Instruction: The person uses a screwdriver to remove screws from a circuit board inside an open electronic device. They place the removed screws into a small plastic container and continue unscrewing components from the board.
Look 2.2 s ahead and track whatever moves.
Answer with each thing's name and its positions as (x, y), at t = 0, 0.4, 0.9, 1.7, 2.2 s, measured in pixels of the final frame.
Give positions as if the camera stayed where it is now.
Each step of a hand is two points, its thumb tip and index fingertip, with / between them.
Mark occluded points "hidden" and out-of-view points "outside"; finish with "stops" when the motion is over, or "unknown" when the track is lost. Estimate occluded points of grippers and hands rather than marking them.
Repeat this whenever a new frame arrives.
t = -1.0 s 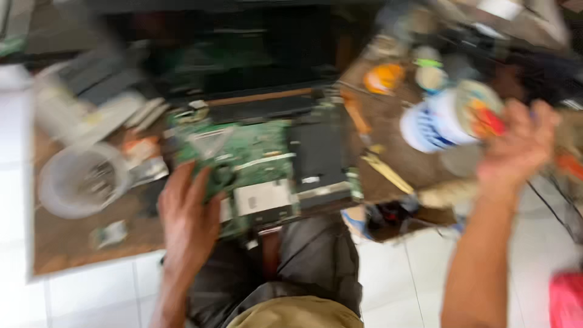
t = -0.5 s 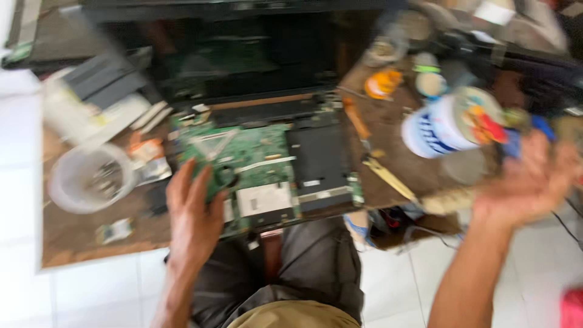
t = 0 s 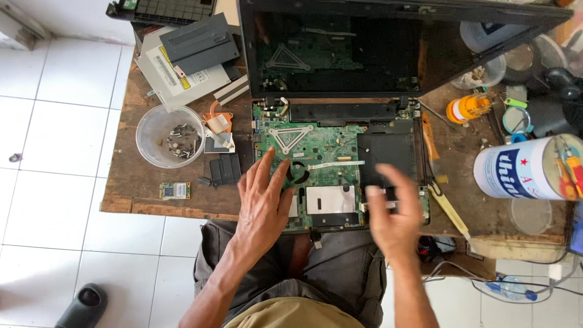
left hand: (291, 189)/(289, 162) (272, 122)/(286, 98) (273, 109)/(282, 107) (281, 109)/(279, 114) (275, 110)/(276, 111)
right hand: (370, 186)/(380, 166) (316, 156)/(316, 139) stops

